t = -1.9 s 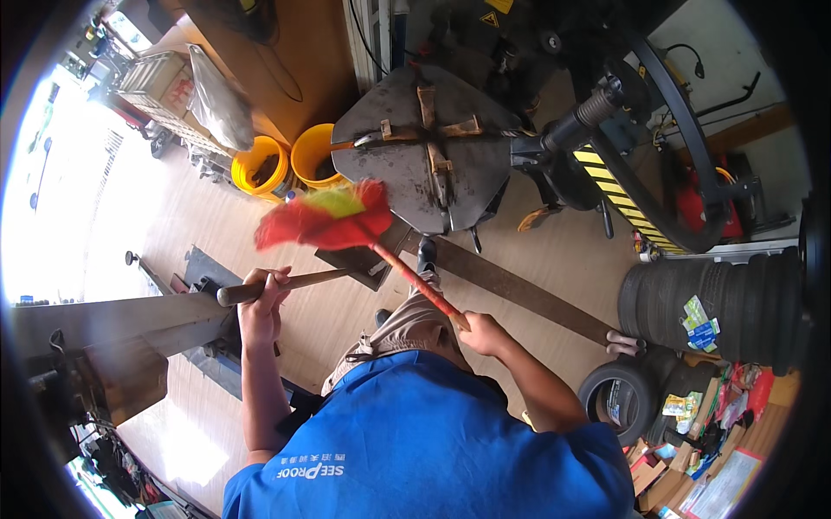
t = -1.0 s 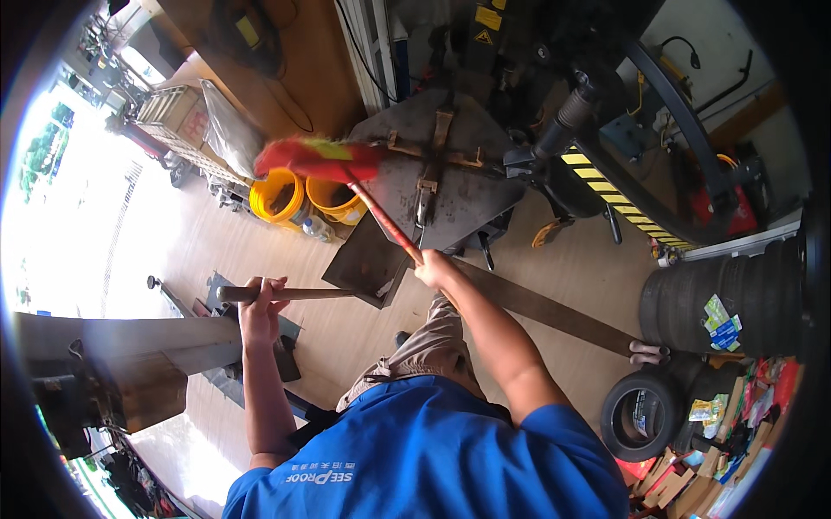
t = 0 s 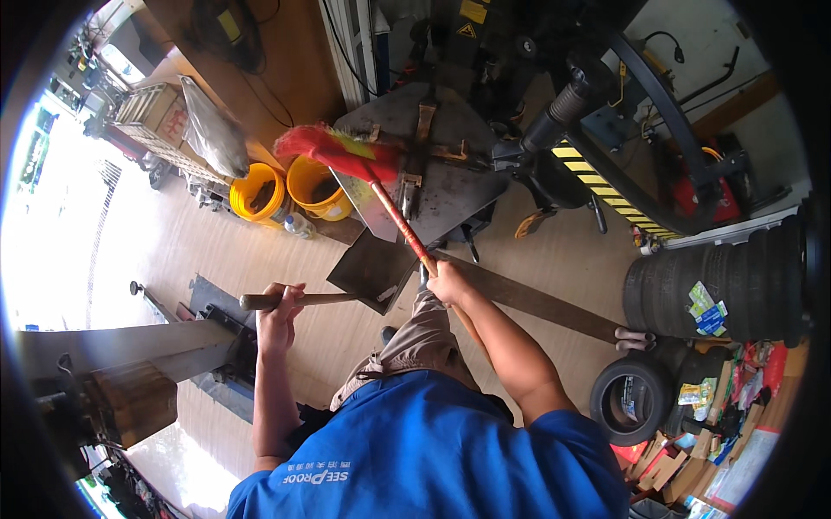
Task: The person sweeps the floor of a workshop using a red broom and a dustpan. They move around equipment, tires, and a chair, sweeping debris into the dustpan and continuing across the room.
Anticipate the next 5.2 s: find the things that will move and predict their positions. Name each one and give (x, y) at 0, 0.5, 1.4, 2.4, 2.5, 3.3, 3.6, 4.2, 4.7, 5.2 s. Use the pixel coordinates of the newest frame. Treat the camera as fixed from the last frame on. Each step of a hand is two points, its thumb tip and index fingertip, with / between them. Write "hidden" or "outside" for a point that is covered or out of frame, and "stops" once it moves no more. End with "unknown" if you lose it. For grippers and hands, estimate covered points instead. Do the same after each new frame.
red broom with wooden handle: (375, 184) (366, 251) (406, 242) (368, 275) (368, 279) (414, 230) (381, 281) (390, 272) (375, 290) (360, 277)
metal dustpan with long wooden handle: (373, 270) (363, 272) (358, 260) (360, 279) (359, 287) (368, 264) (370, 290) (374, 283) (383, 274) (372, 279)
left hand: (288, 290)/(291, 296) (297, 287)/(299, 291) (279, 291)/(281, 295) (277, 302)/(277, 304) (278, 302)/(278, 305) (296, 300)/(297, 304) (299, 299)/(299, 305) (305, 306)/(304, 310) (296, 310)/(297, 312) (294, 309)/(294, 311)
right hand: (432, 282)/(436, 279) (459, 339)/(462, 333) (472, 347)/(476, 343) (458, 348)/(460, 345) (463, 352)/(464, 348) (469, 332)/(471, 328) (471, 359)/(469, 353) (472, 360)/(471, 354) (468, 361)/(466, 355) (455, 353)/(453, 348)

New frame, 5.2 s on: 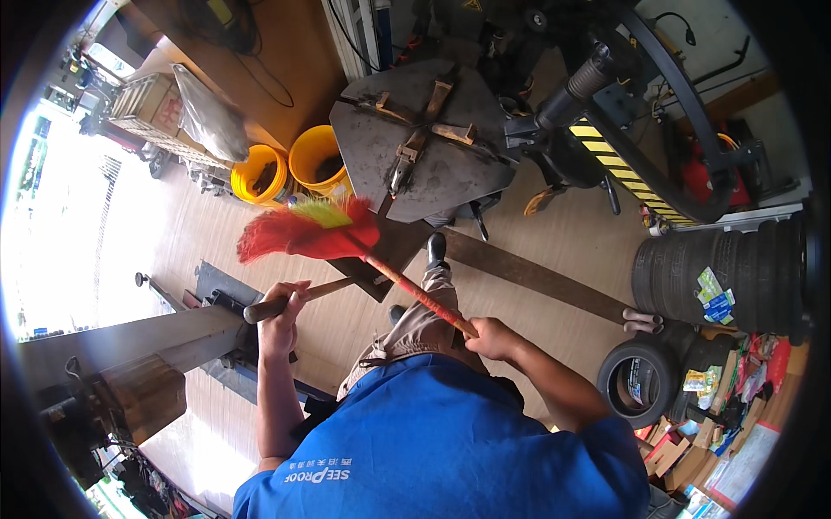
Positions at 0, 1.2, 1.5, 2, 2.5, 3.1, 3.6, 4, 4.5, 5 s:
red broom with wooden handle: (369, 257) (332, 136) (346, 214) (361, 169) (429, 163) (446, 123) (446, 210) (429, 252) (389, 249) (391, 215)
metal dustpan with long wooden handle: (382, 261) (369, 241) (357, 247) (345, 233) (370, 246) (399, 249) (390, 246) (373, 250) (367, 259) (378, 249)
left hand: (300, 294)/(300, 297) (271, 275)/(276, 277) (277, 279)/(280, 284) (266, 275)/(269, 277) (291, 281)/(293, 283) (331, 272)/(331, 274) (330, 274)/(330, 276) (312, 281)/(313, 281) (299, 290)/(298, 293) (306, 285)/(306, 289)
right hand: (467, 336)/(465, 330) (400, 220)/(399, 219) (442, 294)/(440, 290) (430, 263)/(434, 260) (481, 289)/(485, 288) (473, 245)/(478, 243) (496, 325)/(501, 321) (493, 355)/(497, 352) (471, 340)/(472, 339) (465, 319)/(467, 319)

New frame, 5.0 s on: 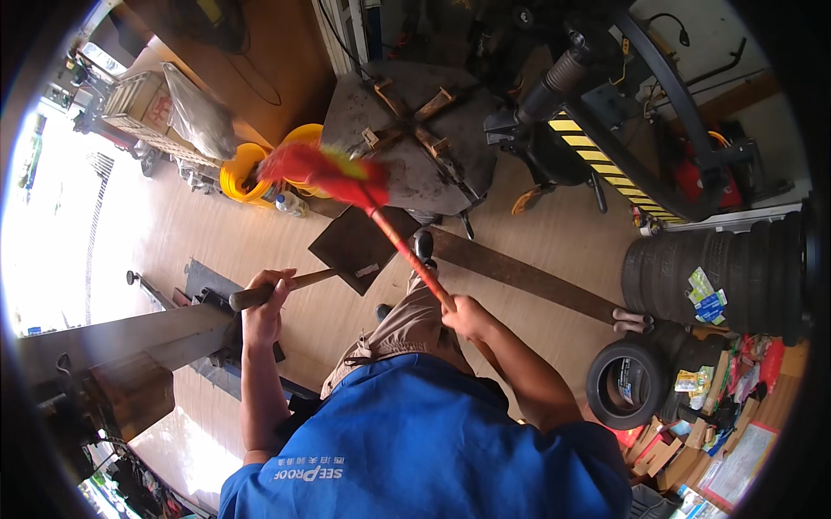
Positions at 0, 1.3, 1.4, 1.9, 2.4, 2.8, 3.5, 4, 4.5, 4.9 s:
red broom with wooden handle: (374, 213) (387, 233) (395, 208) (425, 226) (457, 200) (386, 233) (326, 285) (368, 264) (322, 274) (272, 249)
metal dustpan with long wooden handle: (357, 247) (355, 257) (358, 246) (358, 253) (372, 253) (367, 261) (306, 340) (323, 409) (350, 415) (327, 406)
left hand: (286, 282)/(285, 286) (293, 281)/(292, 286) (291, 281)/(291, 286) (288, 293)/(288, 297) (295, 282)/(296, 286) (293, 288)/(293, 292) (291, 376)/(292, 382) (324, 469)/(328, 469) (356, 494)/(360, 491) (328, 496)/(332, 492)
right hand: (447, 318)/(449, 317) (474, 328)/(476, 325) (466, 318)/(467, 316) (484, 337)/(484, 335) (494, 315)/(495, 315) (467, 330)/(468, 327) (435, 336)/(432, 325) (510, 295)/(516, 285) (471, 279)/(474, 270) (366, 272)/(365, 264)

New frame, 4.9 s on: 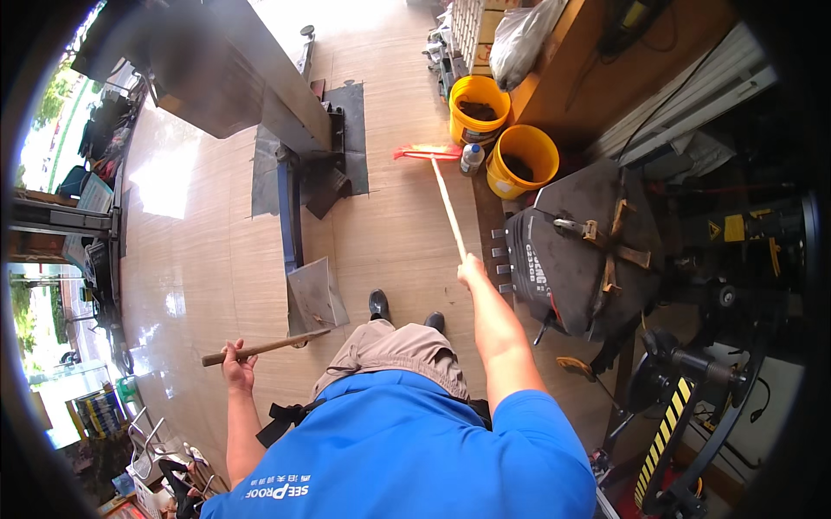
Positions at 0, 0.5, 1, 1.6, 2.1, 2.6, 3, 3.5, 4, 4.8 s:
red broom with wooden handle: (436, 169) (438, 213) (446, 244) (454, 211) (391, 212) (370, 197) (385, 295) (340, 294) (360, 333) (338, 376)
metal dustpan with long wooden handle: (317, 296) (289, 282) (304, 285) (308, 270) (290, 284) (285, 315) (285, 350) (299, 385) (297, 393) (276, 377)
left hand: (226, 342)/(230, 343) (220, 332)/(222, 332) (241, 304)/(245, 307) (247, 285)/(250, 289) (252, 314)/(255, 316) (238, 351)/(243, 353) (234, 402)/(238, 400) (231, 425)/(236, 424) (258, 431)/(260, 433) (262, 401)/(265, 402)
right hand: (462, 269)/(467, 264) (479, 342)/(488, 333) (473, 380)/(481, 371) (464, 335)/(468, 334) (458, 354)/(459, 344) (431, 303)/(434, 288) (487, 417)/(488, 397) (427, 377)/(424, 365) (463, 440)/(464, 422) (410, 490)/(419, 475)

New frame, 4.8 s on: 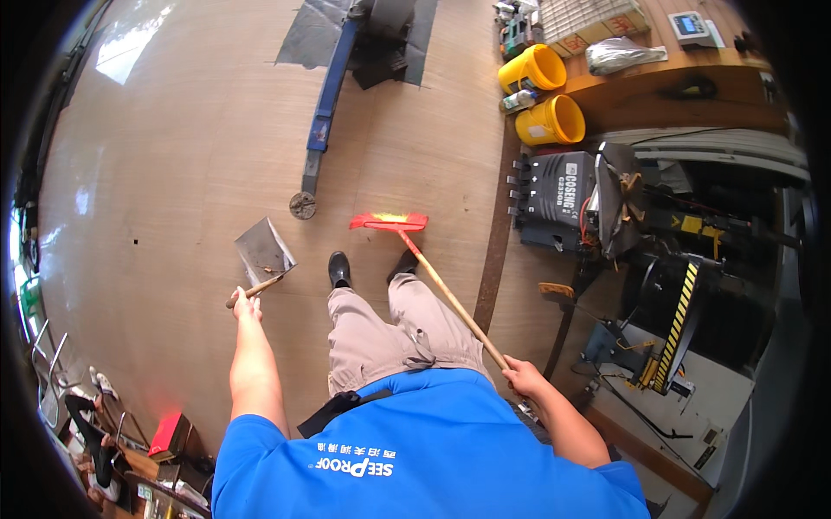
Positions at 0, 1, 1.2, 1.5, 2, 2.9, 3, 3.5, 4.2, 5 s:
red broom with wooden handle: (408, 240) (455, 245) (490, 185) (527, 169) (535, 184) (522, 202) (526, 200) (526, 214) (518, 186) (419, 238)
metal dustpan with long wooden handle: (265, 252) (286, 247) (300, 248) (309, 252) (309, 252) (309, 252) (309, 252) (309, 252) (303, 249) (276, 250)
left hand: (238, 284)/(239, 288) (279, 298)/(261, 290) (291, 275)/(275, 259) (295, 242)/(279, 220) (283, 266)/(268, 247) (288, 253)/(275, 233) (295, 256)/(285, 236) (297, 262)/(287, 245) (294, 288)/(285, 277) (255, 306)/(248, 301)
right hand: (504, 371)/(503, 355) (494, 386)/(498, 371) (498, 326)/(501, 314) (500, 255)/(499, 253) (505, 267)/(505, 263) (488, 312)/(494, 304) (488, 301)/(491, 295) (484, 311)/(486, 307) (485, 292)/(487, 285) (445, 398)/(452, 381)

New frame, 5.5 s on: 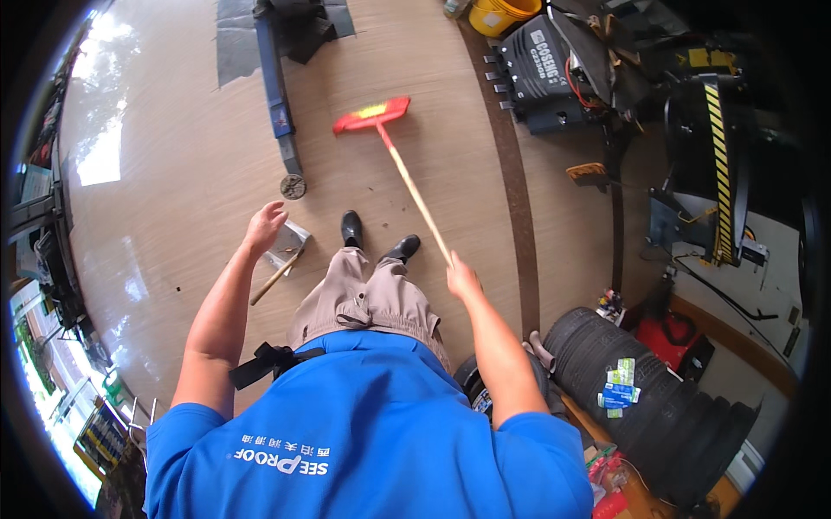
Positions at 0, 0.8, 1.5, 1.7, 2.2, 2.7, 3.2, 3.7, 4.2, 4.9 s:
red broom with wooden handle: (386, 136) (497, 131) (497, 217) (526, 170) (544, 196) (566, 247) (596, 195) (627, 233) (636, 183) (617, 175)
black tire changer swing arm with yellow stripes: (723, 169) (723, 169) (723, 169) (723, 169) (723, 169) (723, 169) (696, 204) (679, 93) (671, 93) (655, 58)
left hand: (283, 216)/(279, 207) (296, 196)/(293, 186) (288, 224)/(285, 217) (359, 158)/(353, 151) (360, 196)/(366, 196) (703, 262)/(719, 264) (715, 219)/(719, 201) (701, 104)/(691, 91) (697, 129)/(687, 111) (702, 119)/(695, 99)
right hand: (447, 268)/(453, 250) (482, 242)/(487, 236) (471, 367)/(475, 356) (494, 283)/(495, 278) (507, 313)/(510, 307) (542, 343)/(546, 334) (585, 285)/(586, 280) (615, 340)/(616, 332) (636, 277)/(636, 269) (630, 250)/(630, 240)

